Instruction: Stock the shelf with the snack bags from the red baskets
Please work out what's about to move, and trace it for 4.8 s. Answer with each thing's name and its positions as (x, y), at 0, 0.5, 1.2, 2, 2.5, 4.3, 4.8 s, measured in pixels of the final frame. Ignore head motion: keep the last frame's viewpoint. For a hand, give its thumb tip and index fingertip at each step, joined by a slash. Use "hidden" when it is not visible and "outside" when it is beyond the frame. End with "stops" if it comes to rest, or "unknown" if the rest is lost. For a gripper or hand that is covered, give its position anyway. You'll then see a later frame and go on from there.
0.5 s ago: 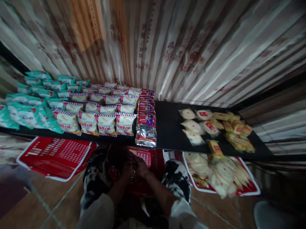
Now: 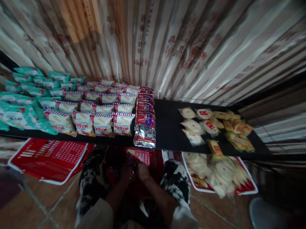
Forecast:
red and silver snack pouch: (133, 167) (132, 165) (154, 134) (149, 100) (146, 97) (146, 92) (146, 92)
right hand: (137, 167)/(134, 166) (143, 172)/(139, 175) (174, 157)/(170, 150) (157, 99)/(157, 96) (154, 94)/(153, 92) (136, 166)/(132, 159) (137, 170)/(134, 170)

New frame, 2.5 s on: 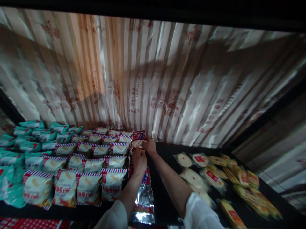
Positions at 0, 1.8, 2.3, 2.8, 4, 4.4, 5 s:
red and silver snack pouch: hidden outside outside outside (154, 178) (145, 156) (139, 148)
left hand: (141, 151)/(141, 147) outside unknown
right hand: (144, 142)/(144, 139) outside outside outside (161, 180)/(163, 167) (150, 153)/(152, 147) (145, 147)/(143, 142)

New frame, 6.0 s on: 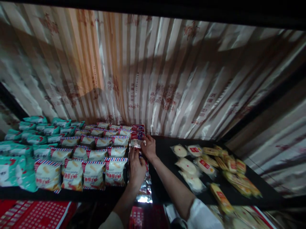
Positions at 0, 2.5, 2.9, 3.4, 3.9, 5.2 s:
red and silver snack pouch: hidden outside outside (150, 221) (143, 166) (135, 153)
left hand: (141, 159)/(141, 150) outside outside outside (141, 192)/(140, 181) (139, 179)/(138, 166)
right hand: (143, 142)/(142, 138) outside outside outside/(160, 213) (150, 165)/(150, 159) (136, 151)/(136, 145)

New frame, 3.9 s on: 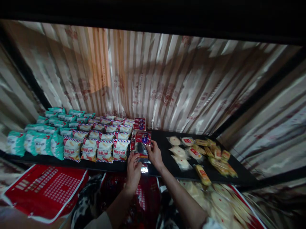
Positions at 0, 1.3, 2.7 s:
red and silver snack pouch: (142, 146) (137, 138) (137, 138)
left hand: (140, 161)/(140, 155) (139, 156)/(139, 148) (140, 164)/(142, 156)
right hand: (148, 145)/(148, 142) (138, 136)/(137, 133) (138, 135)/(137, 131)

